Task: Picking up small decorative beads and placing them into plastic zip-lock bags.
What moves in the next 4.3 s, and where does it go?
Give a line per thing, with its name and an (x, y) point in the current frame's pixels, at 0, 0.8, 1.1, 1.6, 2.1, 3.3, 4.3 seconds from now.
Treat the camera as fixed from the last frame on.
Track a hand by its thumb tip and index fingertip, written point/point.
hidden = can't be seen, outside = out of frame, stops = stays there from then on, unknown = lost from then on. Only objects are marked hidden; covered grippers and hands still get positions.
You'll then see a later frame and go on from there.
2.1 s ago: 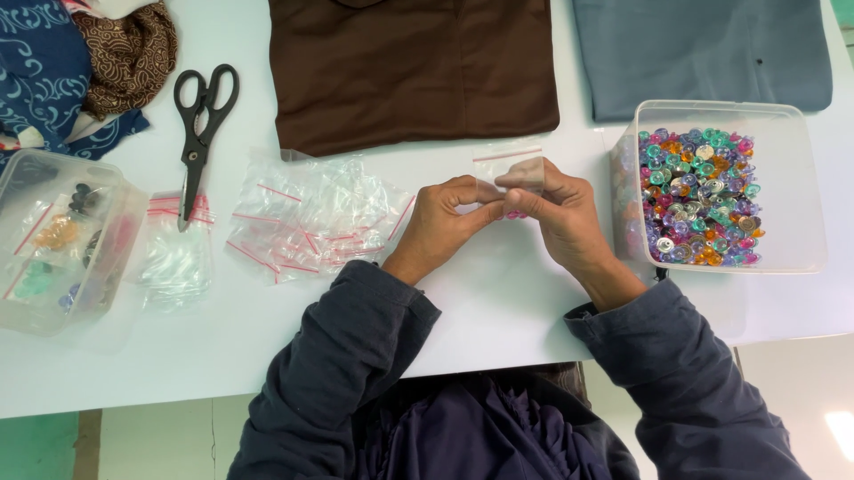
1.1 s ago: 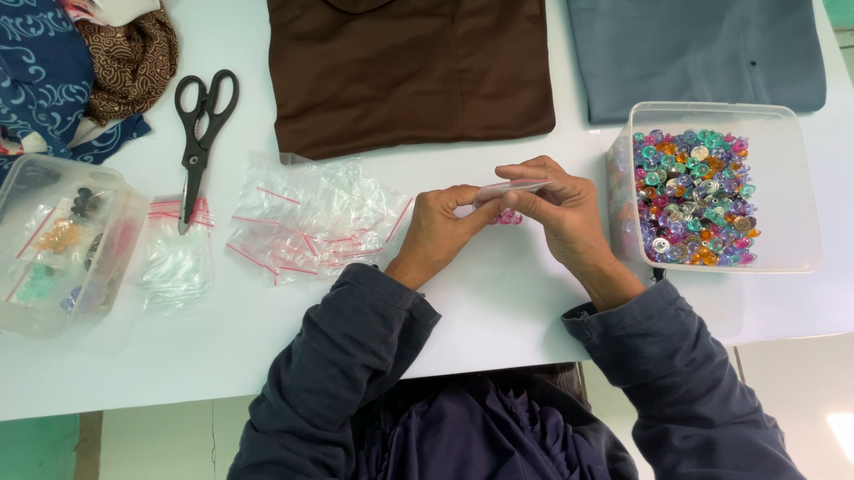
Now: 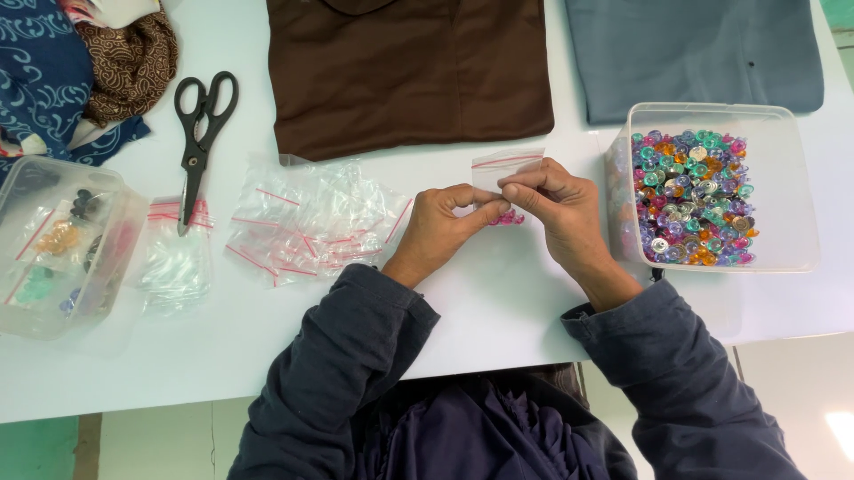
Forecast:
left hand: (511, 207)/(508, 208) (512, 212)/(508, 207) (497, 195)/(496, 193) (495, 186)/(493, 181) (498, 187)/(498, 185) (477, 171)/(476, 167) (481, 181)/(485, 185)
right hand: (507, 188)/(506, 180) (509, 177)/(509, 172) (499, 183)/(498, 180) (504, 185)/(504, 187) (514, 175)/(511, 179) (525, 166)/(527, 159) (531, 169)/(526, 182)

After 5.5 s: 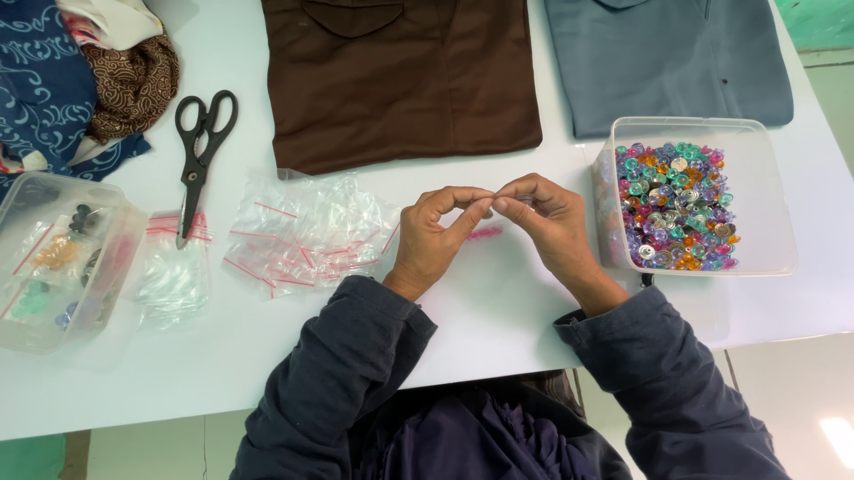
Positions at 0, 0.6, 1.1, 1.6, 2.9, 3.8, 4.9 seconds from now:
small zip-lock bag with pink beads: (486, 215) (489, 215) (484, 213) (487, 208) (480, 205) (493, 192) (504, 180)
right hand: (494, 201)/(494, 198) (512, 185)/(504, 192) (488, 206)/(491, 198) (491, 198)/(490, 191) (471, 226)/(472, 217) (507, 193)/(507, 187) (514, 185)/(513, 183)

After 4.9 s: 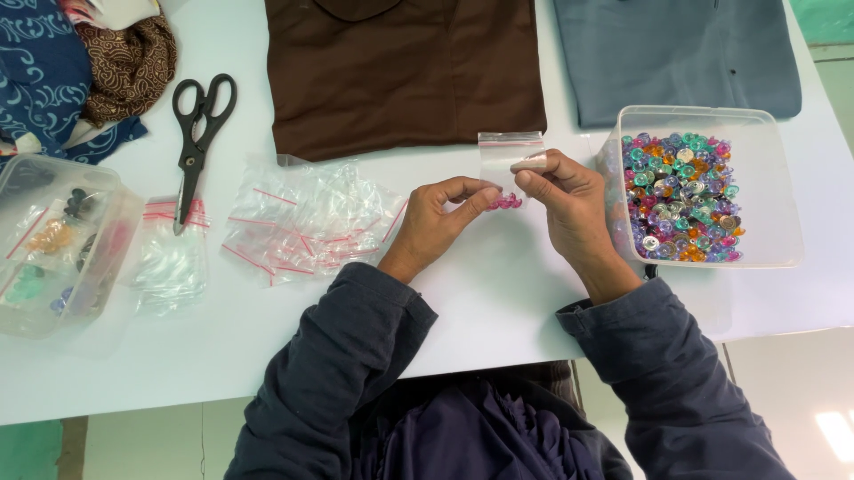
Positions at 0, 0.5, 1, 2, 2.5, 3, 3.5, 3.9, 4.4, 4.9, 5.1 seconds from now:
small zip-lock bag with pink beads: (508, 169) (521, 175) (495, 178) (484, 175) (490, 192) (491, 199) (514, 190) (498, 166) (495, 177) (488, 162) (491, 182)
left hand: (498, 193)/(498, 193) (504, 200)/(504, 207) (495, 189)/(492, 194) (480, 177)/(479, 170) (485, 182)/(487, 175) (512, 213)/(507, 203) (513, 216)/(507, 212) (494, 193)/(489, 195) (492, 188)/(486, 191) (491, 186)/(491, 182) (493, 189)/(492, 189)
right hand: (518, 175)/(517, 172) (519, 173)/(519, 166) (481, 202)/(489, 194) (496, 197)/(494, 189) (502, 188)/(497, 179) (506, 189)/(507, 180) (524, 172)/(523, 167) (491, 205)/(495, 169) (483, 205)/(486, 188) (503, 183)/(498, 182) (499, 187)/(496, 176)

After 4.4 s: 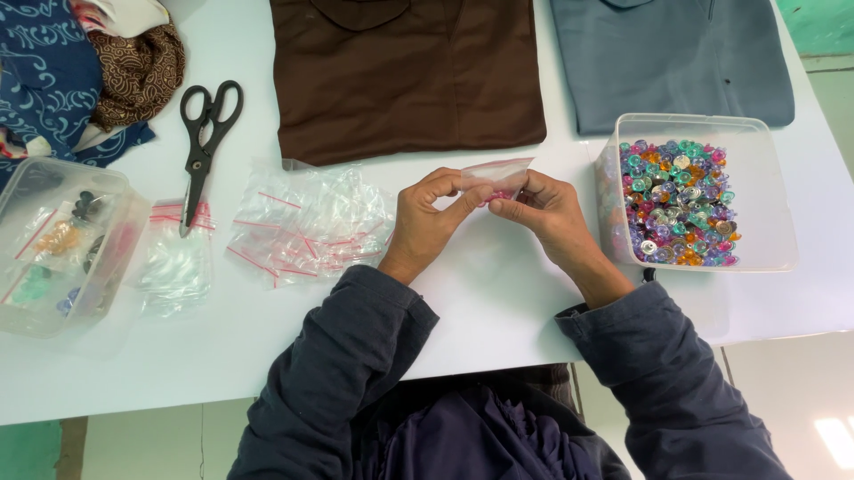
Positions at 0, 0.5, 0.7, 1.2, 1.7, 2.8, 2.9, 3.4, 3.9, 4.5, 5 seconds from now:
small zip-lock bag with pink beads: (496, 180) (489, 166) (492, 185) (507, 191) (511, 202) (10, 304) outside (27, 224) (33, 213) (89, 221) (76, 232)
left hand: (493, 191)/(488, 194) (492, 189)/(492, 185) (494, 191)/(493, 192) (502, 206)/(502, 205) (503, 213)/(501, 212) (65, 303)/(63, 285) (28, 300)/(30, 283) (36, 198)/(29, 185) (84, 211)/(83, 214) (123, 220)/(122, 224) (205, 154)/(201, 145)
right hand: (484, 208)/(487, 191) (504, 186)/(498, 186) (500, 191)/(497, 180) (505, 197)/(506, 190) (508, 184)/(507, 178) (72, 244)/(56, 214) (52, 234)/(37, 204) (105, 196)/(92, 196) (47, 162)/(32, 174) (63, 179)/(65, 190) (210, 97)/(228, 106)

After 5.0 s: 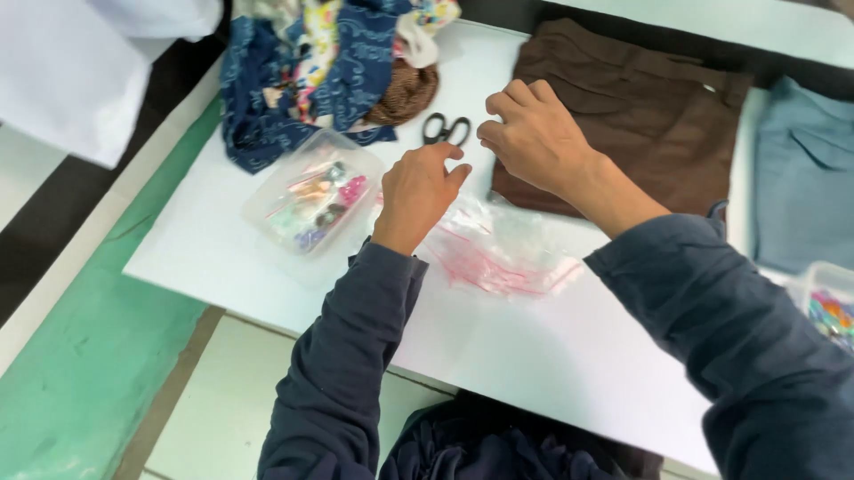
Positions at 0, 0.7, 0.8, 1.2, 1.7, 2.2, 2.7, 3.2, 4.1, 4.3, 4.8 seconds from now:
left hand: (464, 168)/(456, 159) (803, 350)/(793, 346) (810, 336)/(797, 343) (806, 350)/(821, 318) (760, 384)/(786, 353) (812, 348)/(841, 324) outside (796, 372)/(792, 334) (769, 390)/(789, 361) (806, 355)/(815, 323) (840, 381)/outside
right hand: (486, 130)/(495, 140) outside outside outside outside outside outside outside outside outside outside

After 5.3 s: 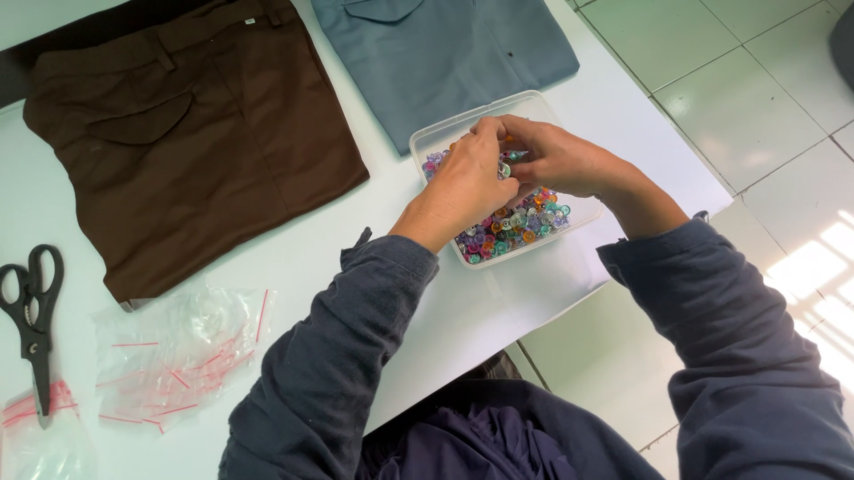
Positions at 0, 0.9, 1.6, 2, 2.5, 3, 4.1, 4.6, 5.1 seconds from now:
small brown button bead: hidden hidden hidden hidden hidden (516, 168) (416, 190) (297, 262) (319, 279)
left hand: (511, 187)/(497, 142) (471, 175)/(474, 145) (480, 219)/(485, 177) (475, 189)/(479, 142) (488, 188)/(495, 157) (491, 177)/(494, 176) (410, 193)/(413, 201) (296, 269)/(300, 256) (314, 282)/(317, 276)
right hand: (492, 170)/(473, 145) (536, 167)/(499, 149) (530, 236)/(494, 165) (519, 186)/(500, 138) (525, 187)/(511, 166) (536, 170)/(522, 167) (427, 199)/(423, 190) (304, 264)/(292, 257) (330, 283)/(317, 273)

